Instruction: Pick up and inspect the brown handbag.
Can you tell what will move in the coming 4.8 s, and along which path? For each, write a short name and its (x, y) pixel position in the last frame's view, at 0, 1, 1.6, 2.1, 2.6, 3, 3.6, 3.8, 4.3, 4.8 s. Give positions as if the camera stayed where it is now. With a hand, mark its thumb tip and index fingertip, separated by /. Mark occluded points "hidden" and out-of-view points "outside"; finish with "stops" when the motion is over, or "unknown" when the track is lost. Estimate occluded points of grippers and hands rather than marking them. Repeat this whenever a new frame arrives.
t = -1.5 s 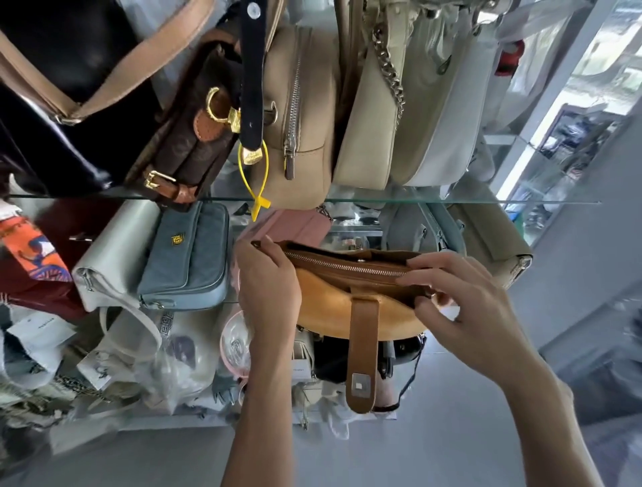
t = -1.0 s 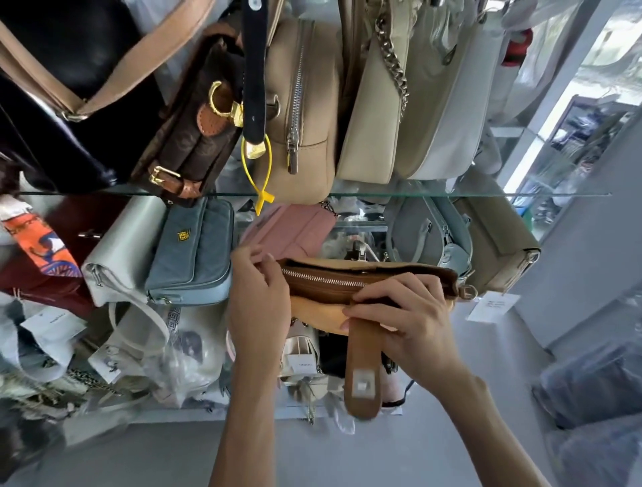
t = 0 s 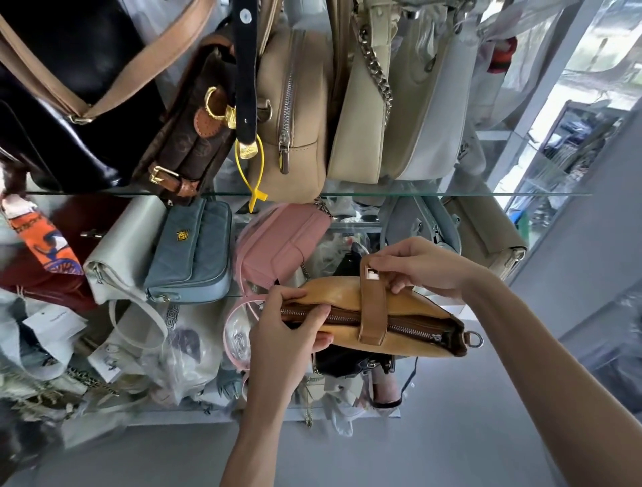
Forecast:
tan brown leather handbag: (373, 317) (373, 316) (372, 307) (372, 286) (377, 331) (348, 361) (336, 338) (340, 323) (337, 315) (328, 328)
left hand: (327, 305)/(310, 297) (324, 297)/(312, 293) (323, 277)/(309, 275) (352, 269)/(326, 227) (396, 306)/(383, 275) (352, 300)/(345, 292) (352, 290)/(356, 268) (363, 264)/(355, 247) (355, 243)/(307, 259) (327, 253)/(322, 250)
right hand: (369, 264)/(363, 274) (362, 273)/(372, 285) (372, 257)/(365, 263) (413, 278)/(419, 257) (422, 272)/(419, 258) (395, 276)/(383, 265) (387, 273)/(379, 275) (400, 243)/(379, 250) (391, 246)/(388, 246) (339, 283)/(373, 318)

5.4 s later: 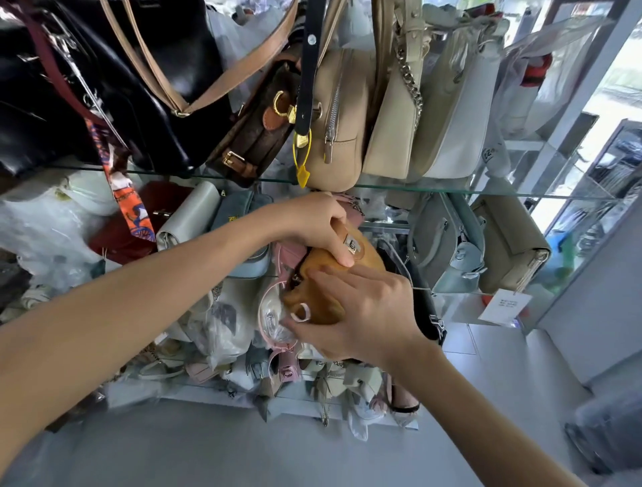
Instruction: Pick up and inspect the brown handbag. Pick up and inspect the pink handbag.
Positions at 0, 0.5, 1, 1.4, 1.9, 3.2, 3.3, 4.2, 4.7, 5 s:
tan brown leather handbag: (331, 276) (318, 291) (336, 284) (333, 280) (369, 237) (395, 233) (394, 236) (382, 221) (383, 234) (383, 234)
pink flap handbag: (293, 251) (293, 251) (293, 251) (293, 251) (293, 251) (293, 251) (293, 251) (309, 220) (290, 228) (274, 251)
left hand: (353, 263)/(331, 238) (317, 273)/(323, 237) (333, 256)/(330, 227) (343, 239)/(318, 235) (383, 189)/(356, 191) (395, 210)/(386, 213) (393, 212)/(388, 216) (334, 255)/(318, 230) (282, 245)/(298, 247) (264, 269)/(282, 270)
right hand: (289, 303)/(313, 282) (381, 251)/(389, 214) (387, 257)/(377, 252) (384, 233)/(378, 234) (357, 297)/(390, 227) (389, 247)/(404, 228) (386, 244)/(413, 226) (350, 232)/(363, 225) (319, 237)/(321, 247) (296, 260)/(312, 266)

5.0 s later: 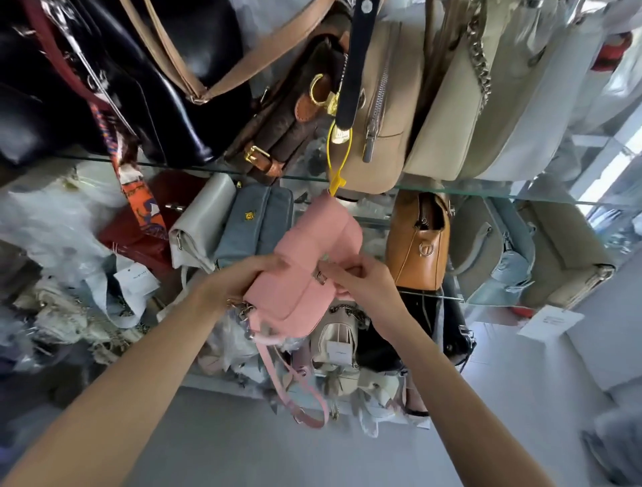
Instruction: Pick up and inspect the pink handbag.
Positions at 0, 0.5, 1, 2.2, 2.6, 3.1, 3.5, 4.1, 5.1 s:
pink flap handbag: (304, 266) (327, 277) (329, 285) (322, 304) (318, 304) (312, 292) (313, 296) (321, 301) (315, 300)
left hand: (288, 281)/(304, 277) (329, 270)/(312, 258) (348, 307)/(301, 258) (295, 339)/(311, 280) (264, 347)/(295, 296) (313, 315)/(294, 265) (316, 297)/(293, 261) (330, 292)/(282, 234) (322, 297)/(289, 234)
right hand: (320, 267)/(336, 272) (337, 272)/(351, 252) (336, 272)/(352, 246) (306, 297)/(357, 236) (330, 303)/(342, 243) (338, 275)/(346, 238) (338, 267)/(342, 238) (341, 273)/(344, 243) (336, 276)/(342, 244)

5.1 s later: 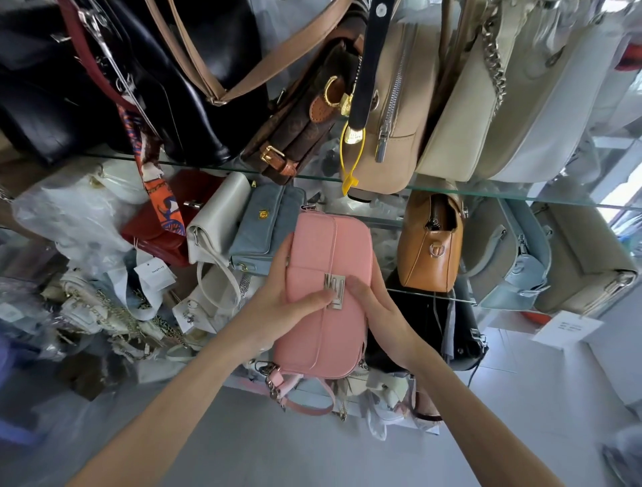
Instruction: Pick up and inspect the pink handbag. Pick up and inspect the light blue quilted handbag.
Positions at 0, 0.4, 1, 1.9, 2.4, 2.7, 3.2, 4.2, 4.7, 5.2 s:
pink flap handbag: (325, 294) (320, 291) (275, 334) (274, 324) (288, 323) (295, 317) (355, 280) (373, 229) (369, 233) (369, 233)
light blue quilted handbag: (267, 227) (267, 227) (267, 227) (267, 227) (267, 227) (267, 227) (267, 227) (267, 227) (258, 226) (256, 235)
left hand: (332, 295)/(302, 233) (292, 324)/(307, 272) (295, 309)/(299, 312) (275, 349)/(305, 277) (287, 335)/(316, 281) (286, 340)/(316, 279) (327, 276)/(367, 228) (358, 227)/(370, 215) (272, 222)/(249, 191) (279, 226)/(263, 236)
right hand: (347, 275)/(353, 244) (331, 311)/(345, 265) (291, 354)/(292, 323) (336, 308)/(356, 271) (341, 311)/(346, 278) (346, 307)/(351, 279) (374, 310)/(387, 265) (354, 245)/(393, 227) (296, 221)/(310, 216) (305, 242)/(307, 239)

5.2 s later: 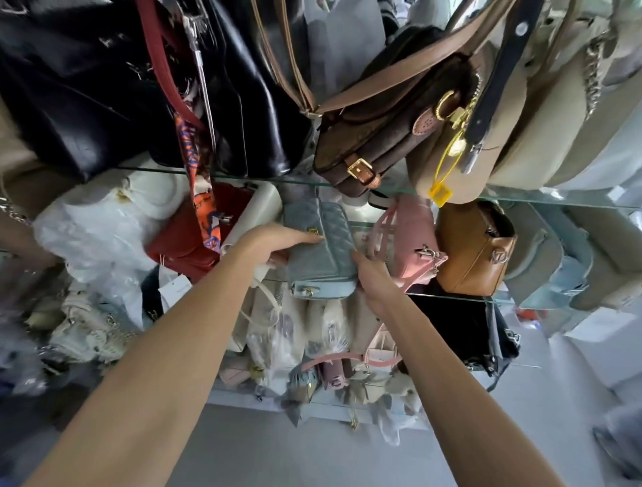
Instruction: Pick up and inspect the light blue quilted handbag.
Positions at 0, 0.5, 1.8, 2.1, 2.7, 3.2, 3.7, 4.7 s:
light blue quilted handbag: (319, 249) (352, 285) (442, 337) (436, 338) (443, 359) (437, 350) (387, 417) (352, 438)
left hand: (331, 237)/(302, 248) (355, 299)/(331, 291) (410, 283)/(381, 279) (404, 326)/(422, 244) (348, 141)/(317, 138) (346, 173)/(357, 195) (295, 269)/(317, 270) (272, 315)/(290, 305)
right hand: (349, 253)/(347, 249) (348, 289)/(354, 286) (389, 326)/(391, 294) (391, 327)/(392, 296) (391, 370)/(390, 318) (385, 359)/(406, 316) (394, 353)/(429, 307) (436, 375)/(445, 379)

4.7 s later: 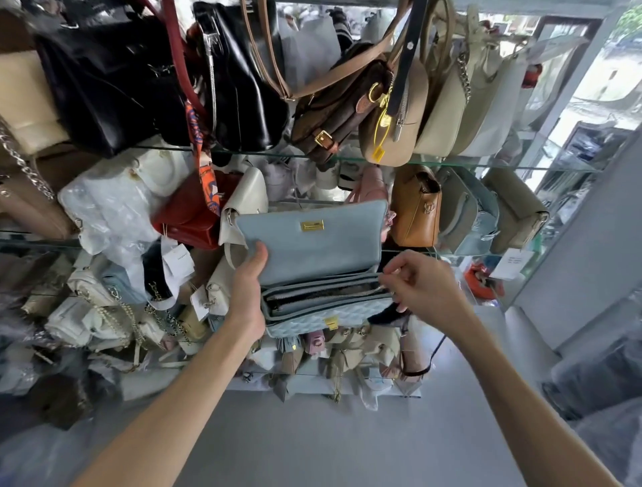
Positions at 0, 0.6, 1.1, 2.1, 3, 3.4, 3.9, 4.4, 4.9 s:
light blue quilted handbag: (321, 283) (331, 285) (328, 282) (337, 279) (318, 278) (317, 281) (327, 287) (334, 285) (318, 285)
left hand: (266, 238)/(277, 239) (286, 234)/(296, 235) (279, 243)/(291, 240) (286, 245)/(300, 247) (269, 245)/(282, 245) (266, 251)/(277, 251) (283, 257)/(298, 257) (286, 252)/(300, 252) (267, 255)/(276, 251)
right hand: (381, 277)/(386, 276) (342, 281)/(342, 281) (350, 300)/(328, 280) (313, 300)/(336, 303) (370, 261)/(379, 272) (371, 254)/(379, 259) (351, 286)/(359, 299) (337, 294)/(344, 311) (409, 277)/(388, 287)

